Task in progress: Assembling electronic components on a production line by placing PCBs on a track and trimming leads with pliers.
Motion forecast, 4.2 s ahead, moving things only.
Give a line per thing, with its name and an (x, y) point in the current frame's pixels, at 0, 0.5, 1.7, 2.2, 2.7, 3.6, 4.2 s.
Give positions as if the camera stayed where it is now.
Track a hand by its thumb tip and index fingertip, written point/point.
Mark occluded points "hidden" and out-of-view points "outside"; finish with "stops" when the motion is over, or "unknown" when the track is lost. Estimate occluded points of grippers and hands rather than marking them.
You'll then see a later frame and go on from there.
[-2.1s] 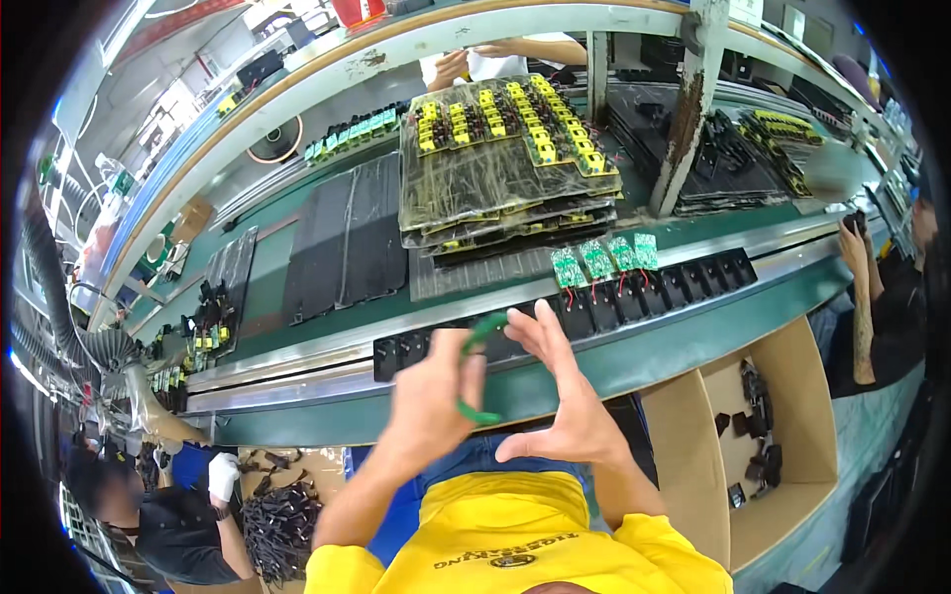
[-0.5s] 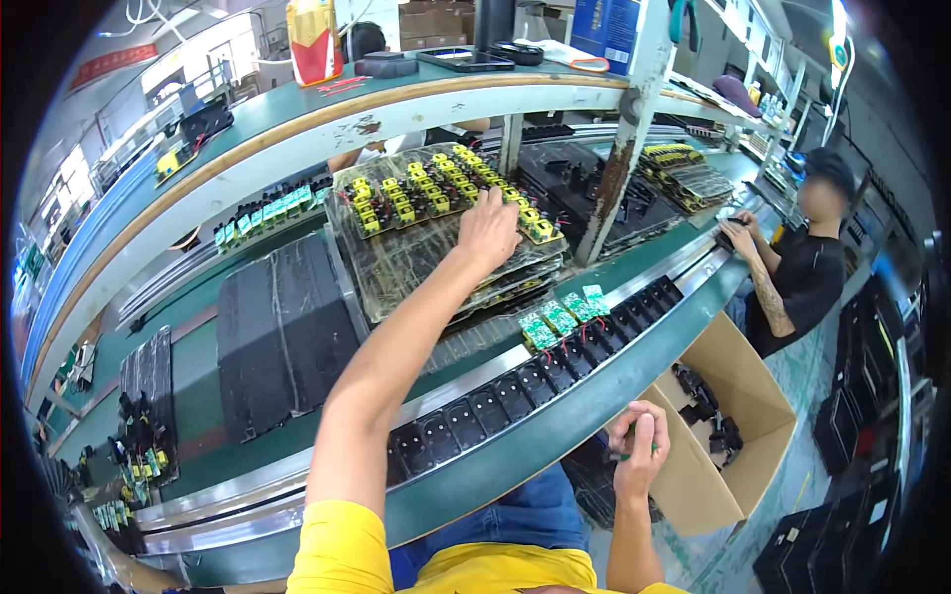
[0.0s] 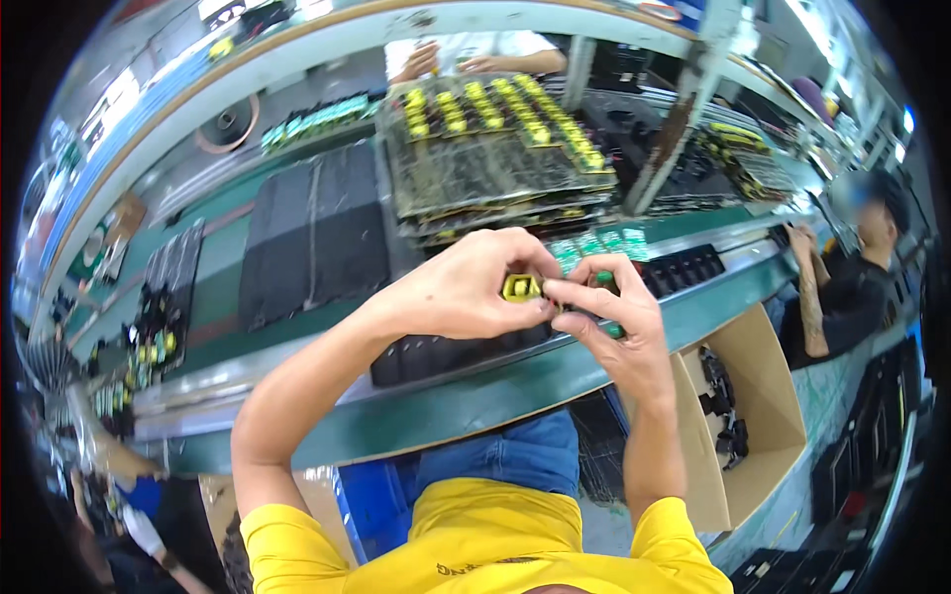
green-handled pliers: (606, 306) (492, 306) (440, 379) (439, 378) (440, 378) (431, 351) (390, 314)
green and yellow circuit board with wires: (520, 287) (389, 355) (347, 343) (347, 344) (350, 346) (347, 357) (354, 369)
left hand: (538, 293)/(539, 262) (419, 355)/(426, 339) (363, 350)/(362, 345) (364, 350)/(362, 344) (364, 352)/(361, 346) (363, 363)/(368, 356) (362, 361)/(371, 358)
right hand: (567, 308)/(570, 260) (438, 338)/(431, 312) (410, 382)/(412, 364) (410, 382)/(412, 364) (411, 382)/(412, 364) (385, 362)/(389, 324) (415, 255)/(377, 276)

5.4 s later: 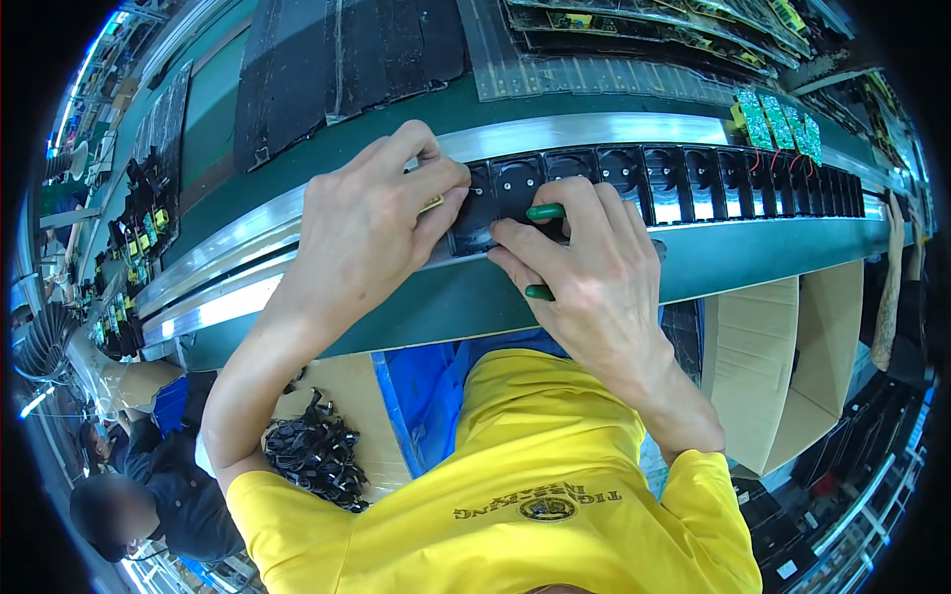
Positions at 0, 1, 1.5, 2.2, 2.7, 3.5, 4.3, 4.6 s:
green-handled pliers: (553, 252) (538, 151) (491, 132) (535, 255) (634, 256) (785, 263) (817, 250) (819, 228)
green and yellow circuit board with wires: (429, 202) hidden hidden (447, 145) (331, 144) hidden (304, 172) (304, 172)
green and yellow circuit board with wires: hidden hidden hidden hidden hidden outside (641, 175) (620, 232)
black plastic housing: (473, 211) (473, 211) (473, 211) (466, 215) (364, 226) hidden hidden (318, 224)
left hand: (443, 191)/(444, 190) (457, 208)/(458, 203) (456, 208)/(458, 196) (431, 171)/(452, 147) (339, 225)/(360, 180) outside (643, 238)/(678, 168) (691, 283)/(680, 235)
right hand: (509, 243)/(510, 230) (599, 41)/(491, 65) (499, 62)/(450, 87) (505, 259)/(500, 242) (577, 249)/(585, 224) (736, 239)/(758, 206) (715, 229)/(729, 195) (698, 185)/(713, 167)

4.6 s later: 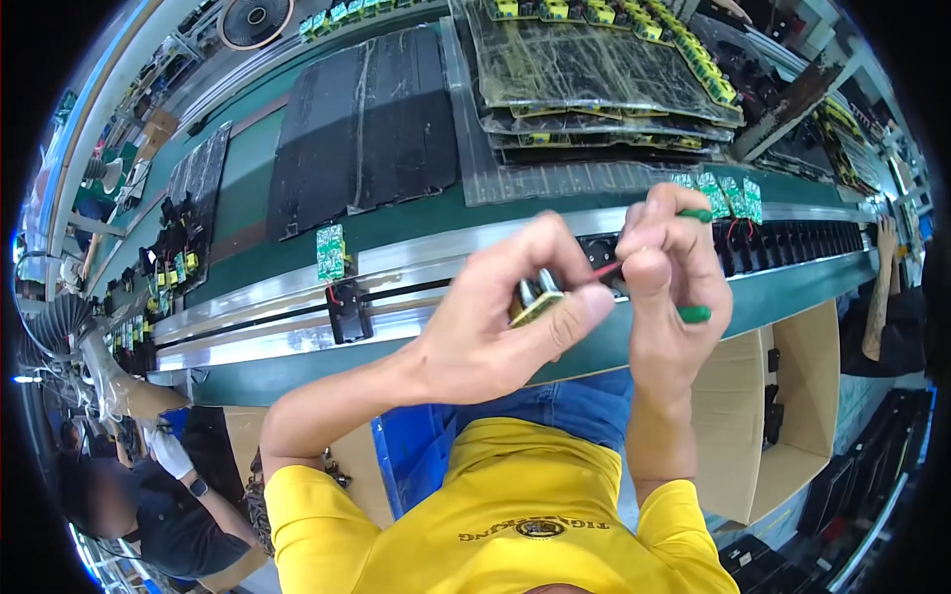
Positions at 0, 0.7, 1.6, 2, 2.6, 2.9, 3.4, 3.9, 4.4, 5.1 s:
green-handled pliers: (687, 267) (546, 322) (548, 319) (554, 302) (569, 260) (511, 234) (496, 243) (550, 319) (545, 320) (547, 310)
green and yellow circuit board with wires: (535, 297) (437, 252) (454, 248) (449, 249) (435, 274) (436, 282) (441, 280) (450, 274) (467, 271) (463, 252)
left hand: (594, 328)/(588, 297) (452, 267)/(444, 265) (455, 262)/(449, 258) (449, 264)/(443, 261) (445, 277)/(453, 273) (441, 277)/(458, 275) (450, 274)/(461, 272) (464, 276)/(465, 270) (470, 264)/(466, 267) (477, 272)/(471, 274)
right hand: (581, 258)/(594, 244) (516, 319)/(516, 296) (513, 315)/(513, 294) unknown

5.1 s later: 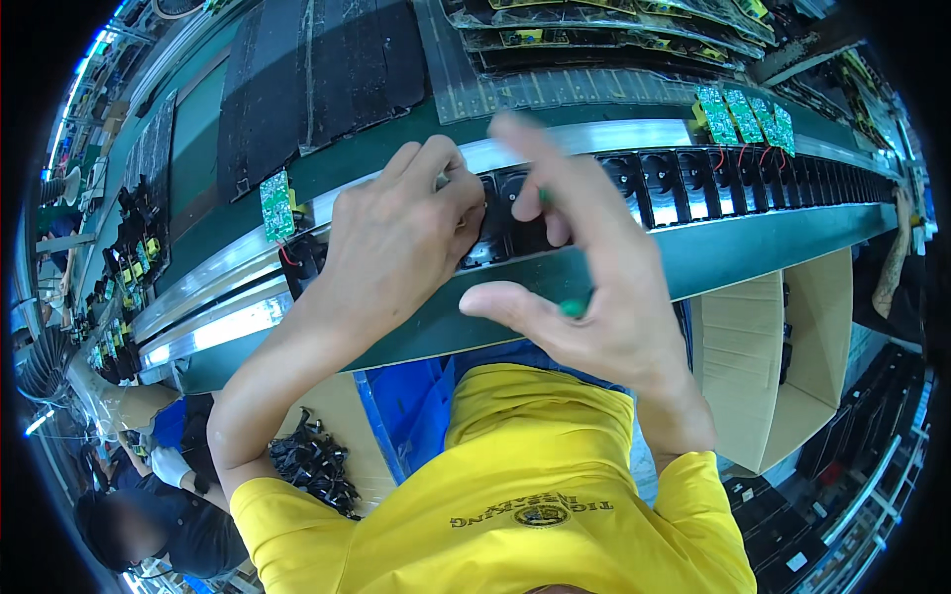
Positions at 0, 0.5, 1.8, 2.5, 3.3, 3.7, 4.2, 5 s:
green-handled pliers: (568, 260) (512, 154) (613, 253) (796, 204) (788, 195) (794, 228) (631, 245) (583, 262)
green and yellow circuit board with wires: (443, 184) hidden (424, 129) (312, 191) stops
green and yellow circuit board with wires: hidden hidden hidden hidden (732, 134) (651, 229) (421, 215) (432, 179)
black plastic housing: (484, 226) (484, 226) (450, 239) (327, 269) stops
left hand: (466, 205)/(460, 207) (461, 216)/(464, 204) (433, 206)/(470, 155) outside (726, 174)/(773, 108) (635, 267)/(678, 209) (470, 224)/(458, 222) (458, 194)/(452, 188)
right hand: (481, 253)/(485, 189) (545, 65)/(479, 95) (573, 249)/(568, 214) (782, 186)/(787, 187) (728, 183)/(758, 122) (676, 212)/(712, 178) (551, 255)/(564, 222) (533, 251)/(540, 232)

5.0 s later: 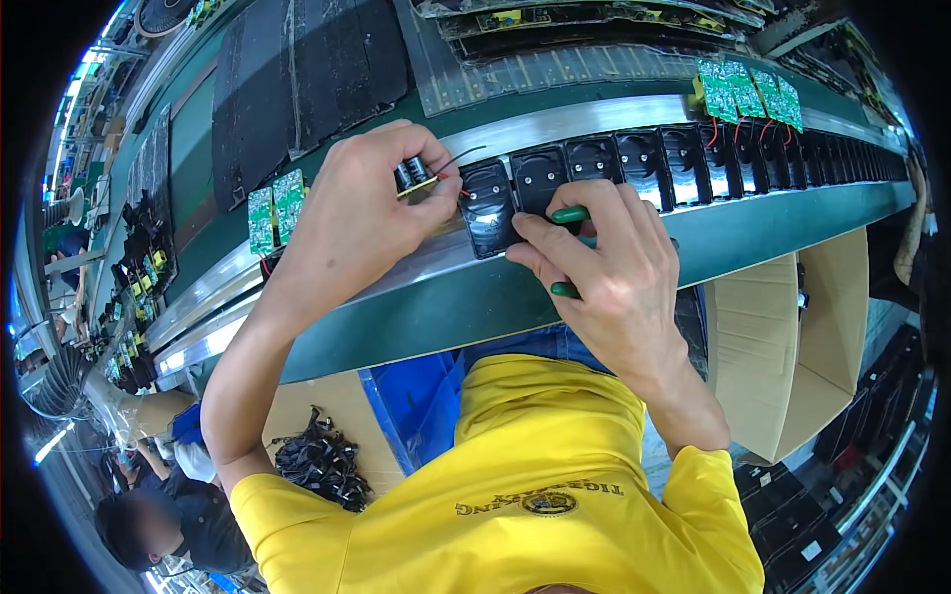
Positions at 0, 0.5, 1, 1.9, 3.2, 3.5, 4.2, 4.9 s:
green-handled pliers: (576, 252) (579, 252) (573, 147) (526, 130) (580, 256) (612, 166) (516, 156) (556, 250)
green and yellow circuit board with wires: (415, 178) (429, 182) (411, 210) (445, 205) (479, 200) (457, 164) (479, 138) (502, 113)
black plastic housing: (489, 208) (489, 208) (489, 208) (489, 208) (489, 208) (489, 208) (489, 208) (414, 232)
left hand: (443, 190)/(436, 185) (443, 193)/(442, 182) (436, 203)/(451, 198) (447, 201)/(456, 196) (480, 188)/(482, 187) (477, 196)/(479, 195) (490, 196)/(490, 187) (480, 137)/(506, 94)
right hand: (524, 243)/(529, 224) (526, 243)/(528, 225) (575, 43)/(497, 42) (531, 50)/(476, 55) (526, 250)/(519, 201) (591, 74)/(505, 47) (522, 56)/(487, 89) (528, 249)/(524, 229)

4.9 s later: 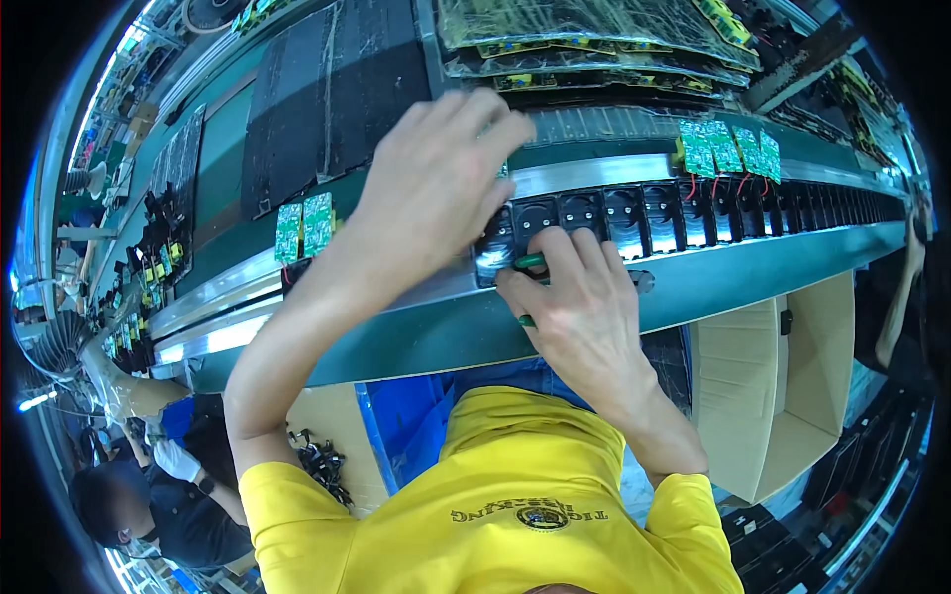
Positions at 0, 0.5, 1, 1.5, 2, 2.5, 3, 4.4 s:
green-handled pliers: (542, 288) (793, 253) (766, 283) (808, 238) (731, 272) (700, 273) (685, 267) (600, 288)
green and yellow circuit board with wires: (502, 166) (347, 199) stops
green and yellow circuit board with wires: hidden hidden (727, 35) (749, 157) (584, 277) (538, 264) (536, 260) (473, 207)
black plastic housing: (426, 261) (379, 270) (377, 275) (375, 280) (372, 285) (372, 285) (372, 285) hidden
left hand: (484, 185)/(509, 149) (366, 240)/(381, 216) (728, 42)/(722, 13) (758, 179)/(771, 124) (620, 309)/(636, 277) (602, 262)/(597, 258) (607, 241)/(590, 227) (503, 217)/(493, 211)
right hand: (518, 286)/(515, 268) (757, 223)/(768, 212) (733, 252)/(743, 241) (766, 202)/(778, 183) (645, 278)/(641, 251) (634, 258)/(632, 225) (611, 239)/(612, 205) (558, 276)/(562, 254)

